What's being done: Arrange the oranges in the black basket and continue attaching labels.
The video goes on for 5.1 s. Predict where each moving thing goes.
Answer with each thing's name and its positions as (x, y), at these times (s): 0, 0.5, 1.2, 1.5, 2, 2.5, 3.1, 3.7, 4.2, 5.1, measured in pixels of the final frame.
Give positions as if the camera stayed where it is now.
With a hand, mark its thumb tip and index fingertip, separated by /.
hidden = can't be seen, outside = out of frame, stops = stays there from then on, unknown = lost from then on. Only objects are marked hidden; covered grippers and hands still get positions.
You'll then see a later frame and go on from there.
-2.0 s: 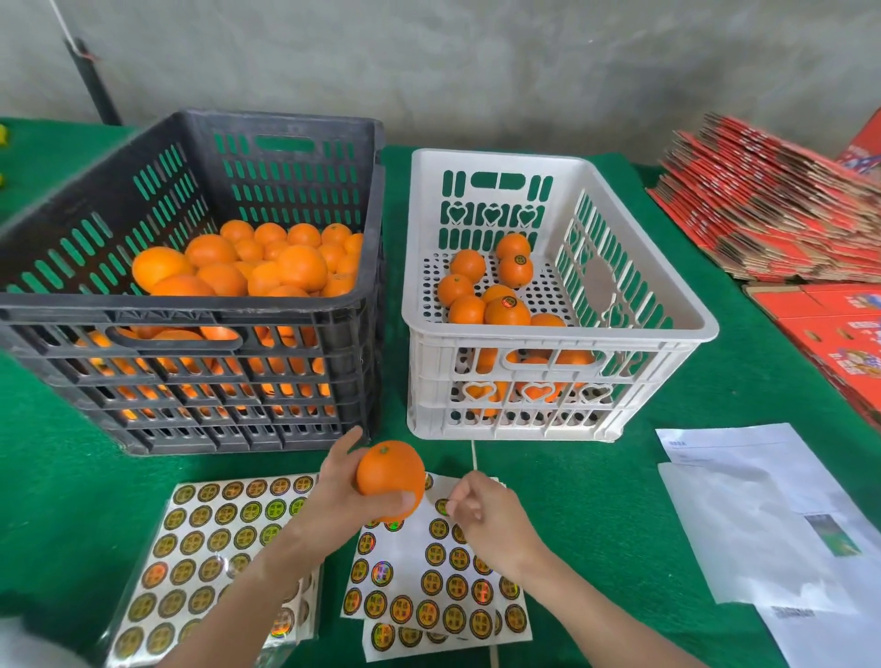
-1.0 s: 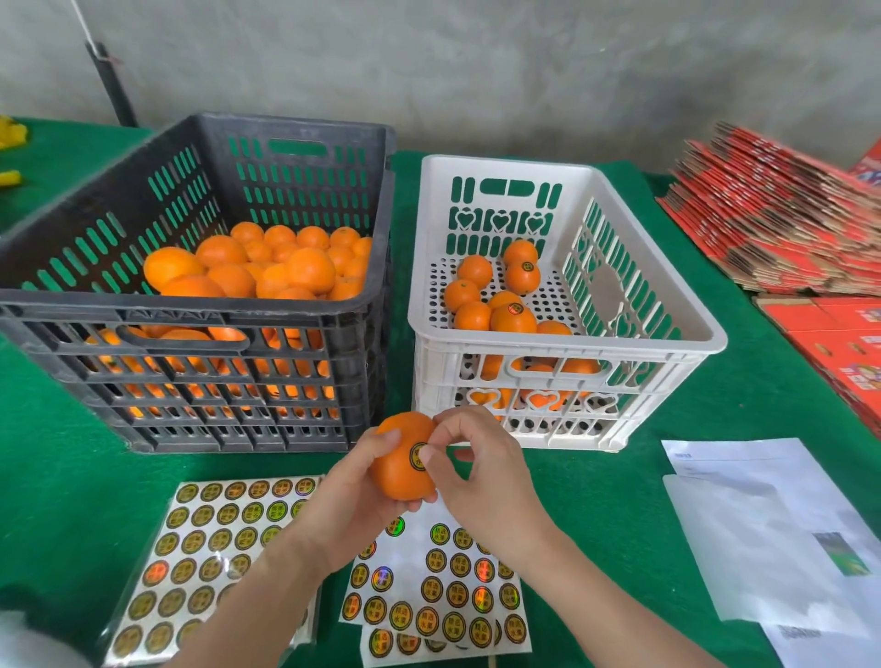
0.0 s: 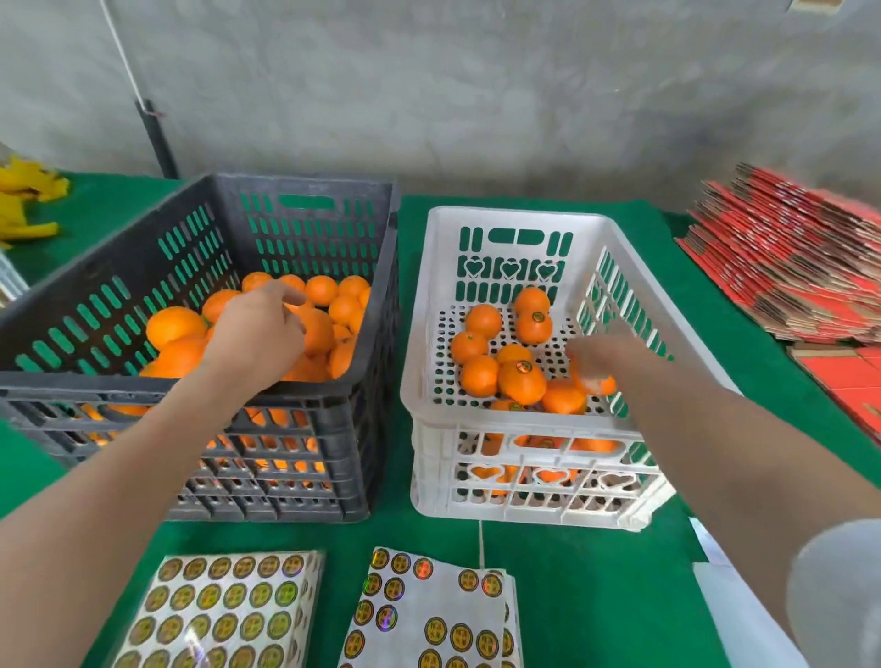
orange: (595, 375) (552, 347) stops
orange: hidden hidden (254, 293) (299, 471) (315, 551) (344, 591) (373, 565) (380, 590) (370, 594) (365, 610)
partly used sticker sheet: (427, 620) (427, 620) (427, 620) (427, 620) (418, 651) (429, 636) (427, 642) (427, 662) (426, 647) (426, 647)
left hand: (286, 314)/(296, 293) (298, 305)/(284, 294) (295, 245)/(327, 276) (337, 414)/(400, 389) (343, 549)/(335, 523) (350, 576)/(368, 547) (378, 540)/(391, 540) (390, 561)/(403, 556) (396, 576)/(376, 544) (374, 539)/(420, 527)
right hand: (598, 375)/(577, 356) (439, 316)/(407, 285) (326, 348)/(343, 253) (350, 464)/(362, 377) (407, 565)/(437, 545) (405, 545)/(410, 533) (403, 609)/(411, 607) (423, 626)/(420, 630) (443, 601)/(435, 614) (394, 567)/(404, 575)

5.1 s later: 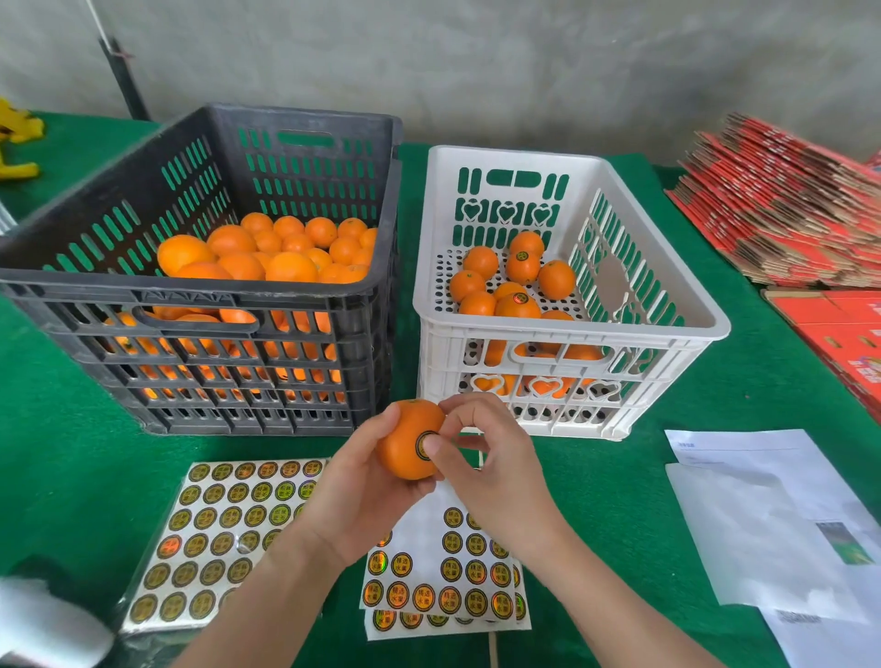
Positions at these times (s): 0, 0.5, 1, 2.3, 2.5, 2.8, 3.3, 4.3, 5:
orange: (412, 439) (447, 361) (482, 312) hidden hidden (451, 313) stops
orange: hidden hidden hidden (319, 218) (386, 276) (436, 383) (375, 435) (389, 440) (388, 454)
partly used sticker sheet: (440, 548) (440, 548) (440, 548) (440, 548) (440, 548) (440, 548) (440, 548) (440, 527) (438, 538)
round holographic sticker: (427, 445) (473, 383) hidden hidden hidden hidden hidden hidden hidden
left hand: (409, 405)/(443, 409) (419, 305)/(460, 336) (288, 228)/(297, 214) (227, 200)/(237, 173) (259, 187)/(271, 169) (381, 328)/(390, 340) (406, 456)/(387, 420) (407, 441)/(416, 435) (408, 454)/(406, 448)
right hand: (422, 438)/(432, 441) (410, 404)/(439, 316) (484, 349)/(477, 324) (325, 259)/(286, 182) (400, 314)/(363, 241) (453, 419)/(414, 341) (466, 451)/(448, 430) (430, 456)/(432, 445) (440, 471)/(435, 482)

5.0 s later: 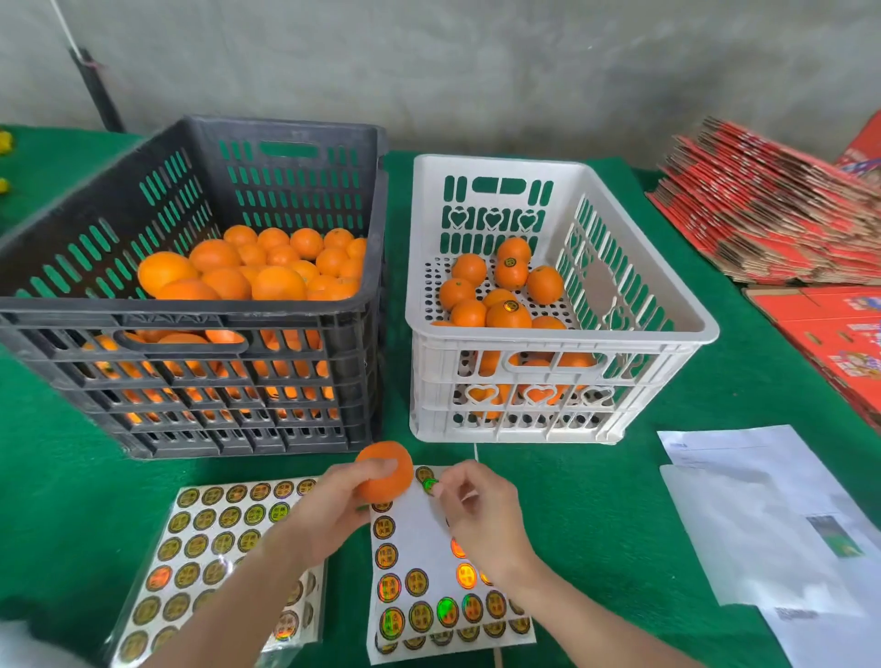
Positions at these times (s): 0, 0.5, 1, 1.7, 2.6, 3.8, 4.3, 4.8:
orange: (384, 471) (394, 453) (402, 449) (407, 458) (562, 315) hidden hidden (548, 331)
orange: hidden hidden hidden hidden hidden (272, 286) (359, 262) (433, 432)
partly used sticker sheet: (438, 554) (440, 535) stops
round holographic sticker: (431, 486) (435, 447) (414, 453) (414, 463) hidden hidden hidden hidden
left hand: (405, 471)/(402, 464) (406, 460)/(425, 436) (414, 428)/(425, 428) (426, 426)/(421, 441) (300, 245)/(288, 243) (168, 252)/(173, 237) (161, 236)/(160, 221) (461, 462)/(434, 409)
right hand: (438, 486)/(433, 498) (435, 442)/(437, 450) (416, 445)/(419, 451) (410, 448)/(438, 405) (555, 328)/(545, 305) (286, 303)/(250, 271) (379, 291)/(355, 220) (439, 445)/(425, 428)

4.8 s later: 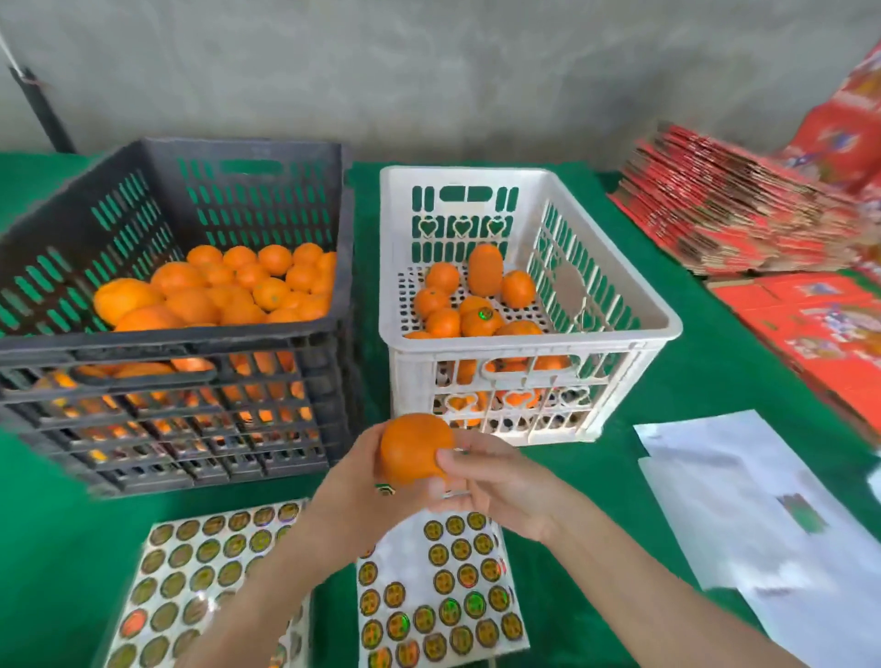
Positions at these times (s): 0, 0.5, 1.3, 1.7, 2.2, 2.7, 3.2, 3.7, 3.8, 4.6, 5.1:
orange: (416, 450) (350, 494) (376, 496) (439, 501) (412, 470) (413, 480) (418, 500) (401, 477) (405, 481) (408, 475) (503, 250)
partly used sticker sheet: (434, 567) (432, 563) (432, 541) (424, 560) (413, 573) (396, 555) (423, 589) (433, 574) stops
round holographic sticker: hidden hidden hidden hidden hidden hidden hidden (459, 480) (440, 472) (414, 474) (507, 246)
left hand: (445, 479)/(415, 426) (374, 505)/(338, 484) (356, 511)/(382, 478) (443, 498)/(440, 496) (400, 456)/(421, 447) (405, 472)/(429, 459) (427, 492)/(437, 486) (398, 477)/(417, 454) (402, 472)/(424, 455) (388, 462)/(423, 423) (310, 249)/(310, 242)
right hand: (422, 463)/(407, 445) (453, 486)/(482, 492) (464, 452)/(477, 450) (445, 456)/(457, 455) (426, 529)/(425, 498) (423, 525)/(430, 520) (457, 510)/(456, 522) (457, 478)/(455, 490) (436, 467)/(435, 480) (408, 459)/(439, 409) (456, 284)/(480, 215)

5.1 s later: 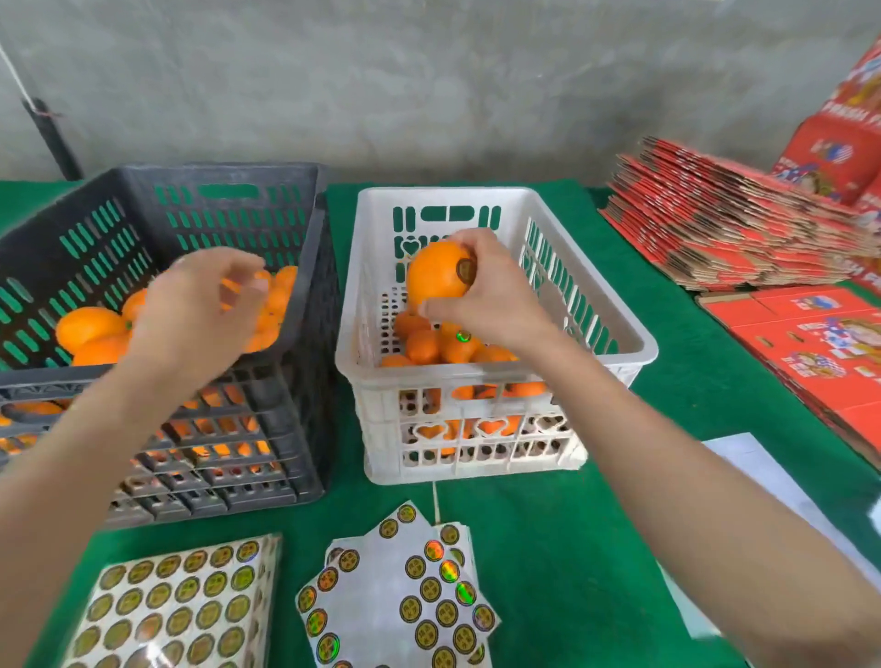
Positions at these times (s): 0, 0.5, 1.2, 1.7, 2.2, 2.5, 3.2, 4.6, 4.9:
orange: (440, 278) (557, 361) hidden hidden (543, 348) stops
orange: hidden hidden (294, 345) (221, 269) (355, 468) (308, 514) (380, 499) (363, 489) (358, 501)
partly used sticker sheet: (392, 599) (392, 599) (392, 599) (392, 599) (392, 599) (397, 620) (391, 608) (378, 618) (404, 622)
round holographic sticker: hidden hidden hidden hidden hidden hidden hidden (436, 504) (444, 462)
left hand: (261, 276)/(265, 269) (246, 317)/(258, 303) (112, 297)/(118, 278) (85, 287)/(84, 259) (395, 504)/(366, 440) (334, 521)/(318, 502) (396, 506)/(404, 503) (361, 491)/(390, 470) (366, 501)/(389, 482)
right hand: (413, 310)/(440, 239) (537, 363)/(525, 331) (291, 359)/(285, 332) (227, 327)/(200, 219) (354, 517)/(359, 440) (417, 510)/(450, 525) (405, 495)/(418, 479) (427, 505)/(426, 496) (429, 530)/(442, 461)

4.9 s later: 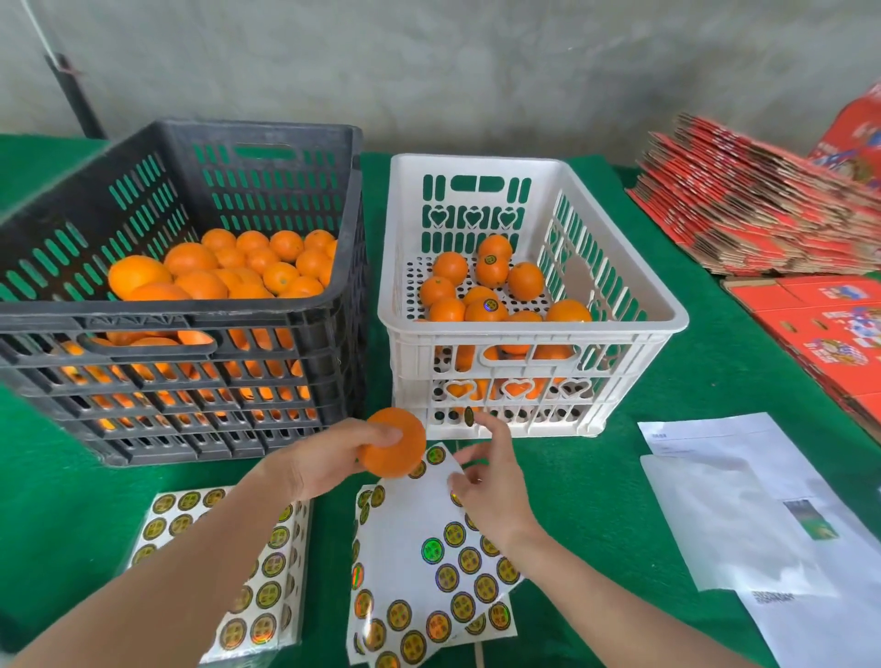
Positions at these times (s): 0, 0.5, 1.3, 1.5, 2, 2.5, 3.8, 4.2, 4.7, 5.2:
orange: (392, 442) (384, 436) (398, 432) (400, 428) (400, 416) (509, 255) hidden hidden (516, 299) (516, 299)
orange: hidden hidden hidden hidden hidden hidden hidden (269, 279) (351, 444) (330, 470)
round holographic sticker: (469, 416) (448, 429) (409, 436) (413, 429) (414, 427) hidden hidden hidden hidden hidden
left hand: (405, 437)/(417, 430) (383, 415)/(413, 432) (397, 416)/(427, 406) (396, 412)/(427, 401) (407, 402)/(427, 382) (266, 256)/(254, 259) (123, 244)/(130, 215) (136, 227)/(137, 202) (385, 465)/(343, 413) (352, 477)/(338, 466)
right hand: (453, 477)/(467, 415) (446, 427)/(444, 432) (401, 424)/(406, 430) (395, 425)/(404, 420) (382, 448)/(400, 358) (500, 276)/(508, 236) (194, 288)/(197, 277) (272, 275)/(255, 257) (413, 450)/(411, 445) (399, 507)/(394, 478)

